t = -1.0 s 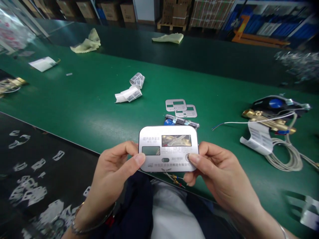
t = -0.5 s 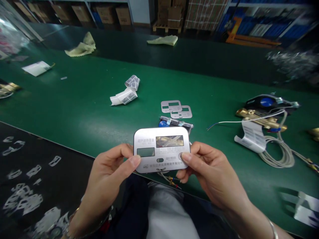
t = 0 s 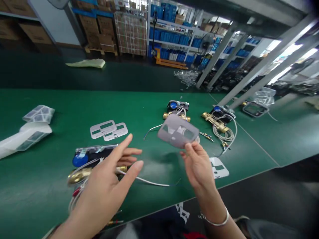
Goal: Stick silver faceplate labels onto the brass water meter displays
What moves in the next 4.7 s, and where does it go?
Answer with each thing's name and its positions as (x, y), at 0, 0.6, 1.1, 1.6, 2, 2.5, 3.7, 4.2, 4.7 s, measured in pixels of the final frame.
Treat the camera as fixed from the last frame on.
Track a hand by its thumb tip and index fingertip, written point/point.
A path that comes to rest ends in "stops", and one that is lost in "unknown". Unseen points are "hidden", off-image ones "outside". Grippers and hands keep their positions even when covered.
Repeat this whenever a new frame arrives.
silver faceplate label: (178, 131) (182, 110) (170, 114) (171, 119) (168, 136) (157, 150) (174, 179) stops
short sheet of silver stickers: (162, 136) (180, 128) (180, 126) (178, 126) (177, 131) stops
small printed sticker: hidden hidden hidden hidden (171, 172) (165, 185) (167, 182) stops
left hand: (149, 158)/(142, 136) (177, 129)/(174, 137) unknown
right hand: (186, 145)/(188, 148) (182, 138)/(187, 121) (181, 134)/(180, 122) (181, 134)/(180, 124) (174, 170)/(177, 149) (171, 181)/(167, 160) (184, 174)/(188, 181) stops

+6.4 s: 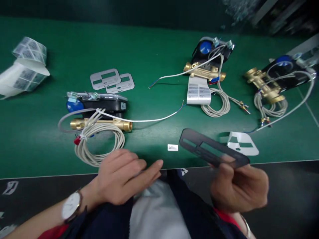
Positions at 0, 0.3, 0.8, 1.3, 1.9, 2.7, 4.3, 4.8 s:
silver faceplate label: hidden (188, 145) (184, 147) (184, 146) (184, 145) (184, 145) (213, 120) (142, 103)
brass water meter with coiled cable: (99, 113) (99, 113) (99, 113) (99, 113) (99, 113) (99, 113) (101, 114) (104, 142)
small printed sticker: (172, 147) (172, 147) (172, 147) (172, 147) (172, 147) (173, 146) hidden (132, 102)
left hand: (156, 169)/(162, 162) (172, 146)/(164, 146) (175, 138)/(166, 140) (175, 137)/(165, 139) (174, 137)/(164, 139) (173, 151)/(166, 141) (65, 93)/(83, 94) (78, 169)/(48, 152)

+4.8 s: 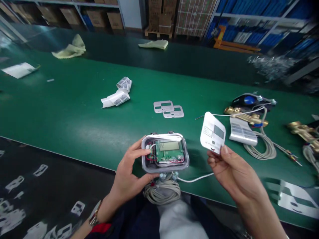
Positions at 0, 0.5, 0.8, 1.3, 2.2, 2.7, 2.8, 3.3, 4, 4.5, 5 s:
silver faceplate label: (213, 133) (175, 148) (172, 148) (167, 153) (165, 153) (165, 152) (166, 153) (165, 152) (165, 152) (164, 152) (164, 155)
brass water meter with coiled cable: (165, 154) (163, 166) (164, 168) (163, 160) (162, 157) (161, 157) (161, 157) (161, 158) (161, 156) (160, 155) (147, 156)
small printed sticker: (207, 131) (162, 149) (160, 149) (154, 157) (155, 155) (155, 155) (155, 155) (154, 155) (154, 155) (153, 155) (154, 158)
left hand: (154, 170)/(148, 152) (150, 179)/(144, 164) (148, 171)/(144, 166) (146, 170)/(142, 166) (148, 158)/(140, 166) (149, 157)/(141, 166) (149, 156)/(141, 166) (149, 157)/(141, 166) (147, 157)/(141, 164) (147, 156)/(141, 164) (152, 161)/(136, 143)
right hand: (221, 145)/(215, 141) (195, 152)/(198, 166) (190, 152)/(193, 164) (186, 155)/(189, 165) (182, 154)/(189, 165) (182, 155)/(189, 164) (182, 154)/(188, 164) (180, 154)/(188, 164) (178, 155)/(186, 161) (179, 156)/(186, 161) (178, 159)/(186, 164)

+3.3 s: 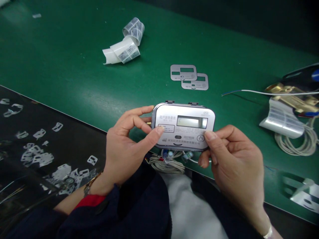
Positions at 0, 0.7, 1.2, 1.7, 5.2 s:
brass water meter with coiled cable: (181, 132) (180, 132) (180, 131) (185, 136) (61, 82)
brass water meter with coiled cable: outside outside outside hidden (296, 195)
left hand: (162, 129)/(150, 139) (159, 129)/(151, 136) (158, 128)/(151, 136) (164, 135)/(146, 110) (247, 221)/(301, 155)
right hand: (206, 132)/(212, 145) (202, 132)/(210, 141) (202, 134)/(210, 141) (200, 137)/(208, 145) unknown

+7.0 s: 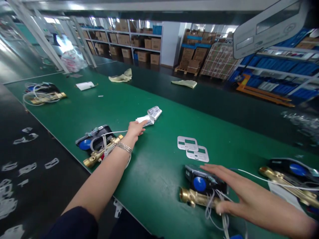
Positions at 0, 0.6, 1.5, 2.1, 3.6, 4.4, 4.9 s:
brass water meter with coiled cable: (204, 188) (212, 193) (212, 193) (212, 193) (196, 182) (189, 187) (192, 188)
long curled strip of stickers: (149, 118) (153, 117) (152, 117) (152, 117) (163, 125) stops
small printed sticker: hidden hidden hidden hidden (273, 211) (234, 204) (231, 202)
left hand: (146, 120)/(143, 122) (154, 122)/(156, 123) (154, 120)/(157, 120) (156, 121)/(158, 121) (230, 190)/(228, 181) (220, 213)/(208, 150) (223, 209)/(209, 151)
right hand: (213, 200)/(203, 167) (160, 122)/(162, 122) (158, 126)/(159, 121) (159, 123)/(159, 123) (287, 215)/(276, 208) (242, 203)/(243, 179) (239, 197)/(242, 185)

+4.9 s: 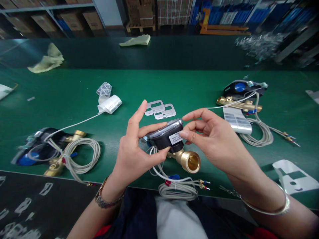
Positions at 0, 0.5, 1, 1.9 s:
brass water meter with coiled cable: (172, 143) (171, 142) (171, 142) (187, 140)
left hand: (171, 147)/(145, 104) (171, 149)/(147, 106) (168, 148)/(153, 109) (190, 147)/(179, 111)
right hand: (179, 131)/(183, 120) (178, 132)/(183, 118) (178, 133)/(185, 120) (187, 149)/(193, 120)

